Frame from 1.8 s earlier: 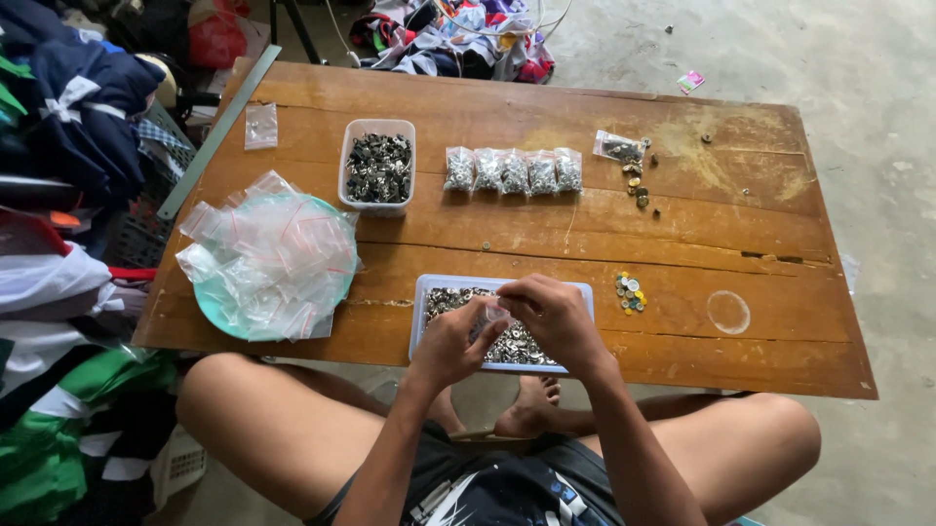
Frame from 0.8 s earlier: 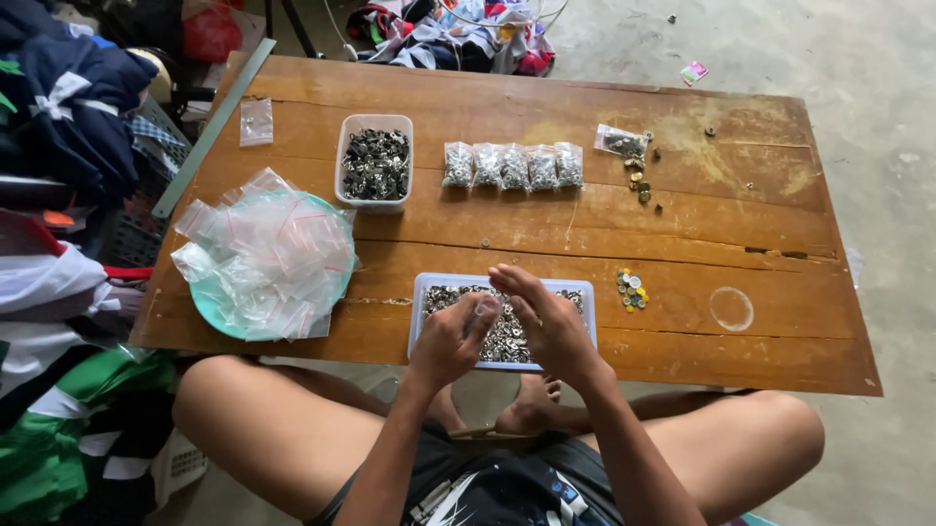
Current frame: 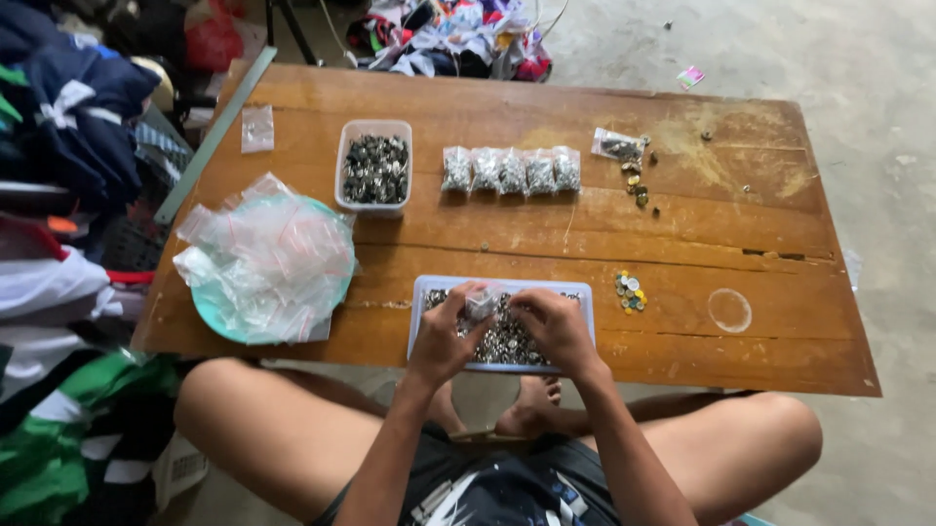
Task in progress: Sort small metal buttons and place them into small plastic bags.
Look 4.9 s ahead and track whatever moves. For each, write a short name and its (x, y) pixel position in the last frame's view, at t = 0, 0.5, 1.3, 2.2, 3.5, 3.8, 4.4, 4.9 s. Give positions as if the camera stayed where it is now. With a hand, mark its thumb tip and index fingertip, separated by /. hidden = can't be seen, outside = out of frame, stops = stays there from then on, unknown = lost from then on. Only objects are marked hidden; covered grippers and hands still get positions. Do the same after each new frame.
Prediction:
small clear zip bag of metal buttons: (477, 305) (470, 305) (472, 310) (489, 326) (481, 325) (471, 318) (483, 311) (484, 314)
left hand: (494, 319)/(483, 287) (495, 312)/(475, 294) (499, 317)/(485, 308) (509, 336)/(495, 324) (508, 334)/(491, 329) (494, 317)/(487, 323) (505, 332)/(493, 298) (503, 327)/(495, 309)
right hand: (511, 313)/(508, 304) (500, 328)/(498, 318) (510, 319)/(504, 313) (509, 318)/(494, 311) (519, 319)/(510, 303) (501, 333)/(501, 313) (502, 323)/(496, 317) (502, 323)/(495, 315)

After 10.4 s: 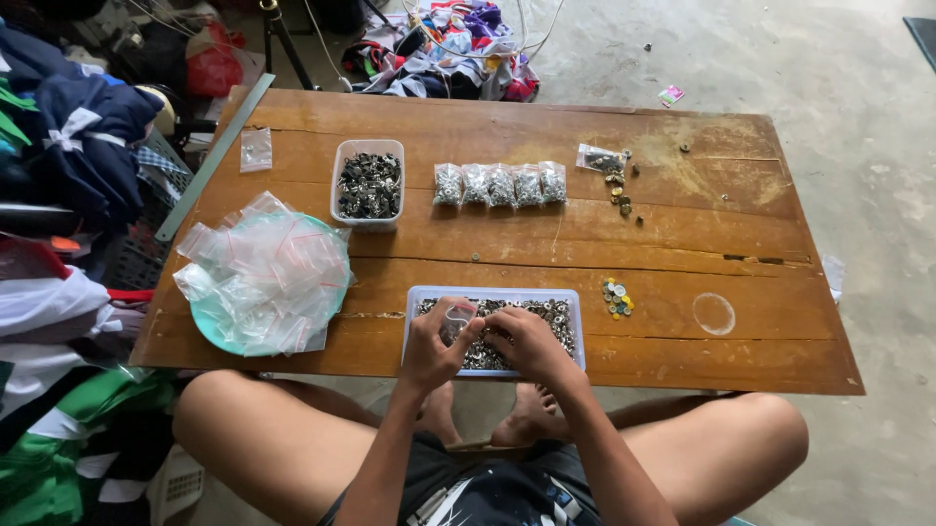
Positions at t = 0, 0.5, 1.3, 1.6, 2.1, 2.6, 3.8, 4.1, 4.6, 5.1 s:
right hand: (488, 339)/(485, 327) (494, 328)/(488, 322) (488, 336)/(483, 327) (488, 331)/(483, 322) (491, 325)/(487, 317) (488, 307)/(479, 299) (483, 343)/(486, 314) (480, 329)/(481, 328) (485, 325)/(490, 319) (488, 319)/(479, 309)

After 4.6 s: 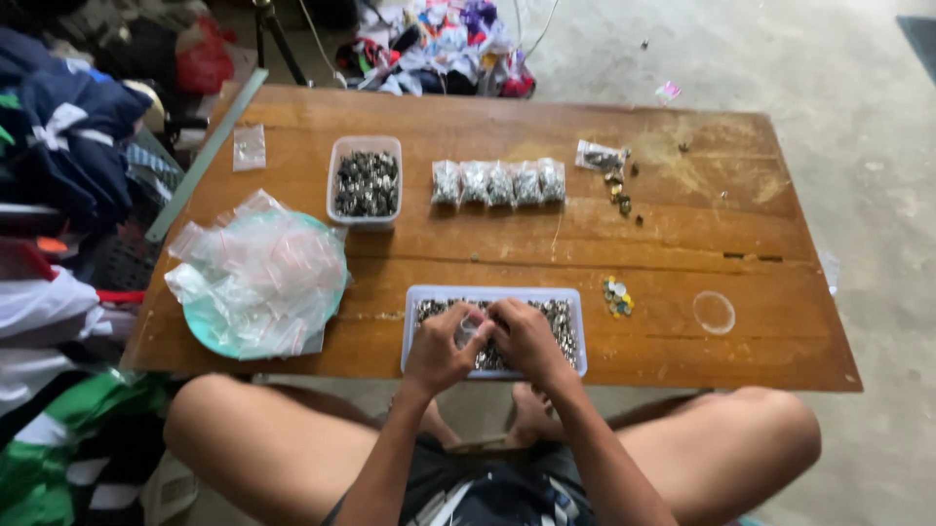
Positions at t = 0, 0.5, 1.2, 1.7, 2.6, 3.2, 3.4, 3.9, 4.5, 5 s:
right hand: (485, 324)/(489, 318) (488, 318)/(479, 308) (490, 321)/(479, 310) (475, 344)/(479, 339) (488, 326)/(491, 323) (503, 326)/(497, 321) (504, 325)/(497, 322) (502, 327)/(498, 328) (497, 327)/(490, 321) (479, 324)/(472, 328)

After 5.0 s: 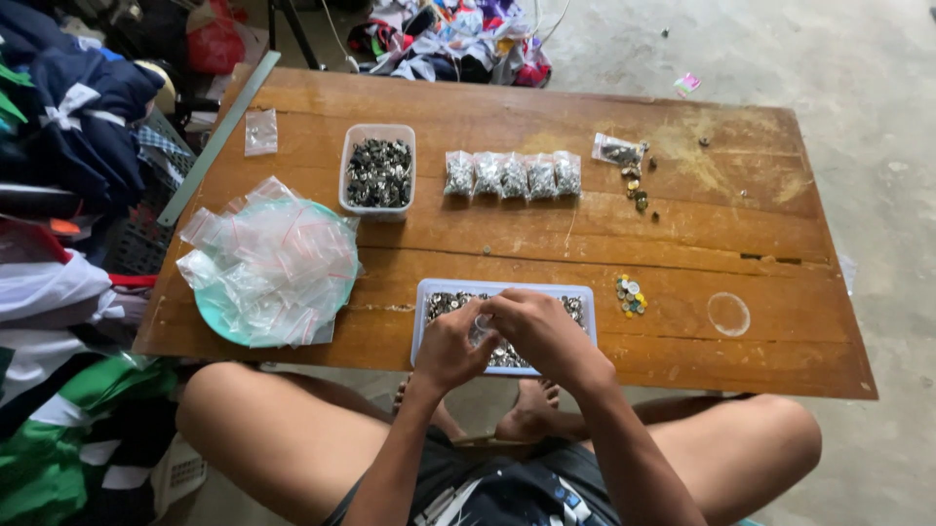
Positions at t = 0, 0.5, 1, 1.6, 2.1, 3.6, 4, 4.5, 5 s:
small clear zip bag of metal buttons: (481, 329) (474, 318) (473, 321) (481, 322) (482, 323) (479, 329) (474, 326) (475, 322) (463, 314)
right hand: (491, 317)/(484, 322) (509, 310)/(506, 302) (488, 319)/(493, 331) (488, 311)/(490, 311) (495, 324)/(493, 320) (491, 317)/(481, 311) (485, 320)/(467, 311) (492, 318)/(475, 296) (478, 347)/(481, 321)

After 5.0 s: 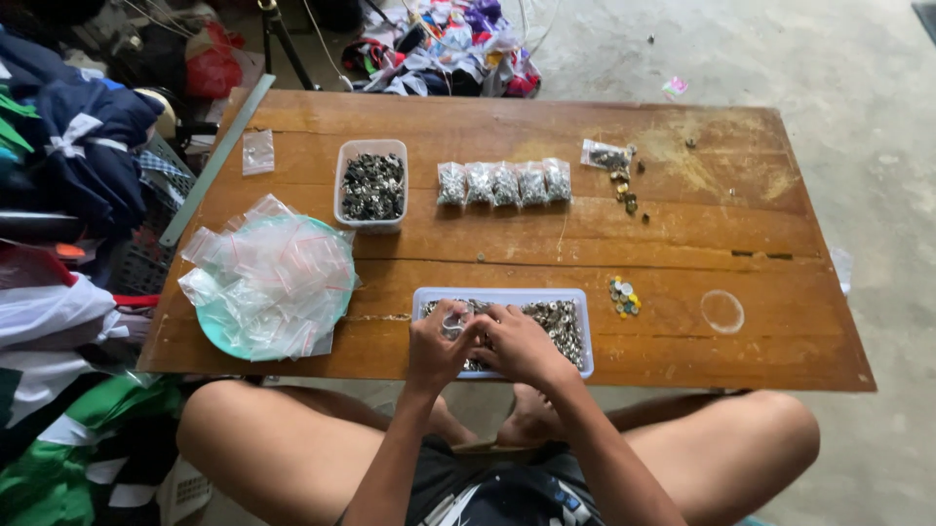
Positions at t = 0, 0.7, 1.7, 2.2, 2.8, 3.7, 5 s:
small clear zip bag of metal buttons: (455, 320) (447, 322) (455, 314) (464, 319) (465, 319) stops
left hand: (489, 319)/(469, 323) (483, 315)/(463, 323) (475, 322)/(460, 305) (492, 326)/(478, 306) (491, 320)/(480, 305) stops
right hand: (473, 353)/(476, 327) (481, 324)/(491, 324) (490, 347)/(502, 313) (500, 334)/(492, 319) (501, 322)/(496, 319) (512, 330)/(508, 329) (497, 329)/(491, 325)

